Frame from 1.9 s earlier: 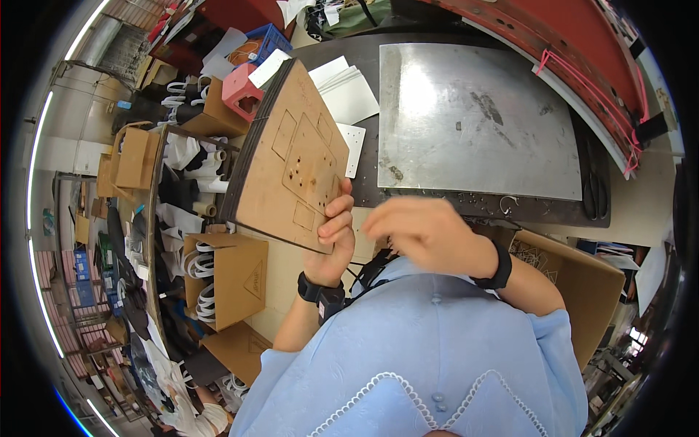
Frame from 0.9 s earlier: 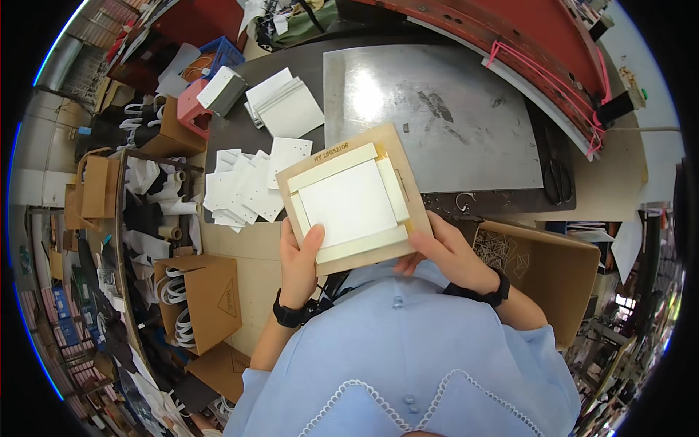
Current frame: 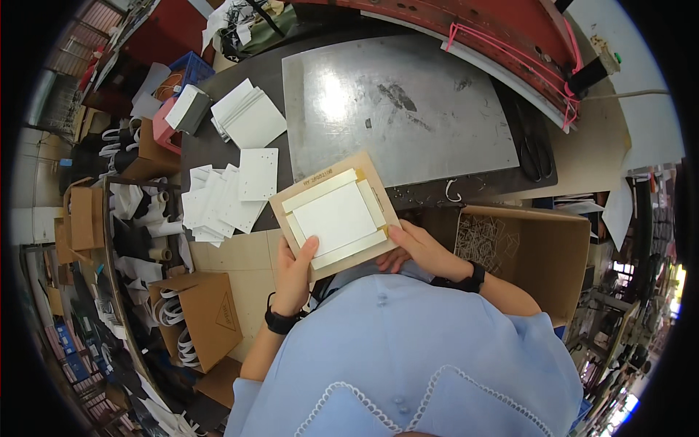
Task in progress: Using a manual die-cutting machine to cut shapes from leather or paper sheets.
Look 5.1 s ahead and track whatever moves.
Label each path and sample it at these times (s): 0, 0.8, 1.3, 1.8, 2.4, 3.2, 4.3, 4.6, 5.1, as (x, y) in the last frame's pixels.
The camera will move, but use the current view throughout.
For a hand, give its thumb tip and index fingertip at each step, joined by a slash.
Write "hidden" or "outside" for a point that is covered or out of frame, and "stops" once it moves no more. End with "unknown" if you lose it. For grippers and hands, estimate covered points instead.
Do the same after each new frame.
wooden cutting die board: (333, 214) (241, 187) (243, 174) (250, 133) (325, 107) (303, 115) (280, 136) (303, 139) (387, 113)
white rectangular sheet: (333, 219) hidden hidden hidden (300, 88) (270, 102) (249, 123) (279, 127) (386, 104)
left hand: (309, 240)/(303, 223) (260, 235)/(284, 221) (249, 217)/(277, 203) (225, 178)/(249, 169) (266, 125)/(281, 119) (241, 150)/(251, 129) (226, 170)/(232, 148) (251, 167)/(263, 149) (338, 112)/(351, 126)
right hand: (392, 228)/(379, 237) (298, 252)/(255, 235) (358, 199)/(343, 187) (354, 247)/(339, 207) (385, 147)/(386, 115) (396, 101)/(393, 102) (390, 206)/(383, 172) (392, 204)/(377, 188) (453, 128)/(438, 121)

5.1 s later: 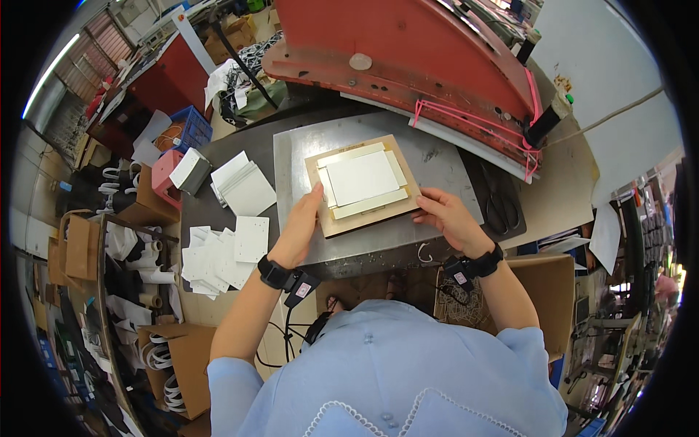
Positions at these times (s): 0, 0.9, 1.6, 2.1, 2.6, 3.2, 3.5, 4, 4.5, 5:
bunch of punched white cards: (224, 257) (224, 257) (224, 257) (224, 257) (220, 257) (212, 260) (215, 263) (224, 264) (198, 261) (204, 261)
left hand: (320, 187)/(332, 197) (355, 214)/(350, 180) (309, 194)/(295, 167) (232, 216)/(210, 205) (213, 266)/(195, 247) (216, 263)/(208, 247) (219, 265)/(213, 246) (229, 285)/(210, 242) (209, 283)/(187, 249) (219, 279)/(194, 254)
right hand: (420, 196)/(408, 190) (397, 203)/(396, 175) (409, 188)/(410, 160) (379, 240)/(374, 222) (272, 233)/(250, 227) (252, 260)/(248, 245) (246, 261)/(234, 233) (246, 263)/(236, 223) (214, 271)/(212, 227) (207, 251)/(215, 240)

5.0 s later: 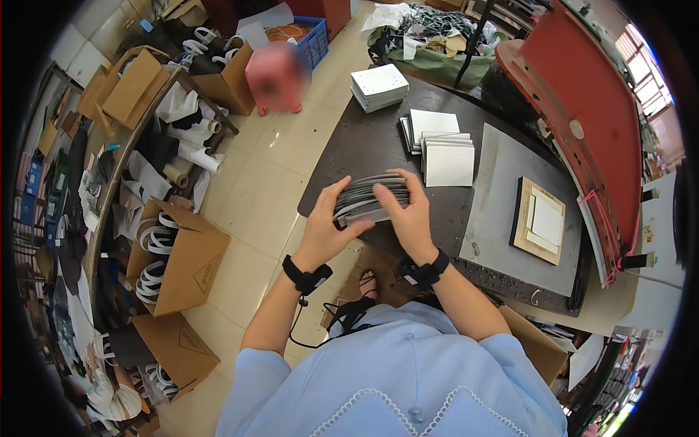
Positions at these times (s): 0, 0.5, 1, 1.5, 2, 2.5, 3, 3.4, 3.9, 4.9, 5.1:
bunch of punched white cards: (370, 198) (369, 205) (372, 206) (374, 168) (373, 73) (386, 73) stops
red swing press head: (592, 131) (592, 131) (592, 131) (592, 131) (592, 131) (592, 131) (592, 131) (592, 131) (592, 152) (578, 203) (569, 193)
left hand: (369, 225)/(348, 179) (344, 193)/(349, 181) (381, 225)/(357, 187) (358, 163)/(353, 148) (367, 61)/(360, 67) (426, 122)/(420, 98) (429, 139)/(419, 134) (435, 135)/(433, 112) (520, 274)/(525, 265) (611, 285)/(597, 269) (577, 255)/(573, 243)
right hand: (379, 189)/(387, 181) (382, 182)/(384, 183) (389, 184)/(387, 186) (421, 189)/(422, 167) (525, 281)/(523, 272) (517, 282)/(517, 273) (523, 277)/(523, 269) (595, 275)/(602, 267) (634, 253)/(637, 250) (645, 282)/(639, 262) (643, 280)/(635, 266)

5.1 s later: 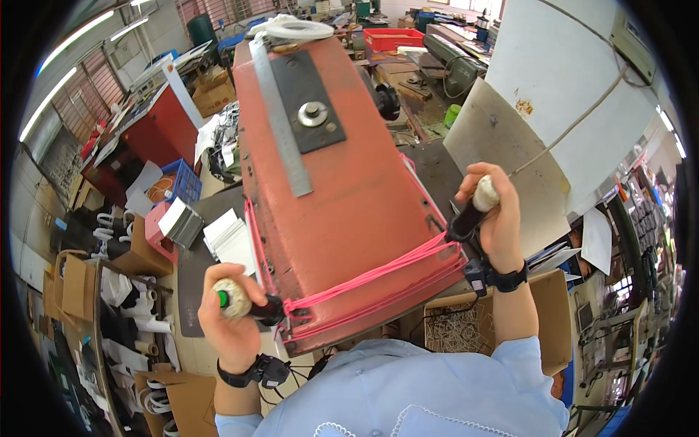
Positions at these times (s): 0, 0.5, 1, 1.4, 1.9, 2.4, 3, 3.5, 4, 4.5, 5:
white rectangular sheet: (346, 227) (346, 227) (346, 227) (346, 227) (346, 227) (347, 224) (327, 231) (222, 274) (217, 299) stops
red swing press head: (333, 191) (327, 194) (354, 189) (382, 161) (383, 121) stops
thin white offcut frame: hidden hidden hidden hidden hidden hidden (365, 242) (409, 271) (462, 336) hidden hidden
white rectangular sheet: (238, 253) (238, 253) (238, 253) (238, 253) (238, 253) (238, 253) (238, 253) (238, 253) (238, 253) (228, 257) (365, 229)
left hand: (204, 289)/(239, 271) (208, 299)/(231, 284) (300, 320)/(294, 262) (377, 299)/(378, 261) (339, 246)/(330, 224) (332, 243)/(327, 222) (321, 242)/(323, 234) (214, 278)/(214, 269) (240, 266)/(223, 269) (215, 264)/(218, 263) (324, 255)/(319, 239)
right hand: (500, 170)/(473, 171) (476, 201)/(458, 207) (517, 157)/(496, 159) (475, 217)/(465, 184) (494, 160)/(514, 141) (363, 224)/(374, 223) (369, 235)/(364, 223) (426, 263)/(418, 263) (506, 303)/(512, 293) (412, 284)/(408, 275) (383, 228)/(379, 234)

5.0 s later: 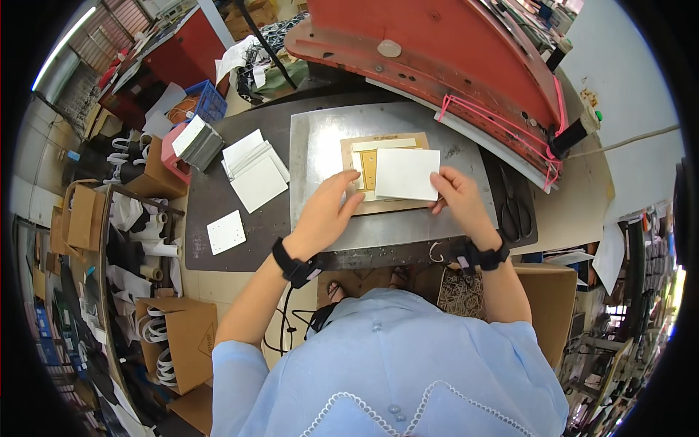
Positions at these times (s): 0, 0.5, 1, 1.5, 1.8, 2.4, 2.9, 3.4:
white rectangular sheet: (407, 174) (390, 167) stops
left hand: (359, 196)/(356, 176) (357, 184)/(359, 168) (367, 187)/(369, 165) (366, 188)/(366, 162) (364, 187)/(366, 161) (364, 187)/(366, 162) (357, 178)/(357, 152) (347, 245)/(354, 231)
right hand: (430, 178)/(423, 182) (413, 162)/(412, 163) (414, 168)/(420, 156) (413, 181)/(412, 163) (414, 180)/(413, 164) (413, 178)/(413, 160) (426, 167)/(435, 138) (568, 120)/(577, 113)

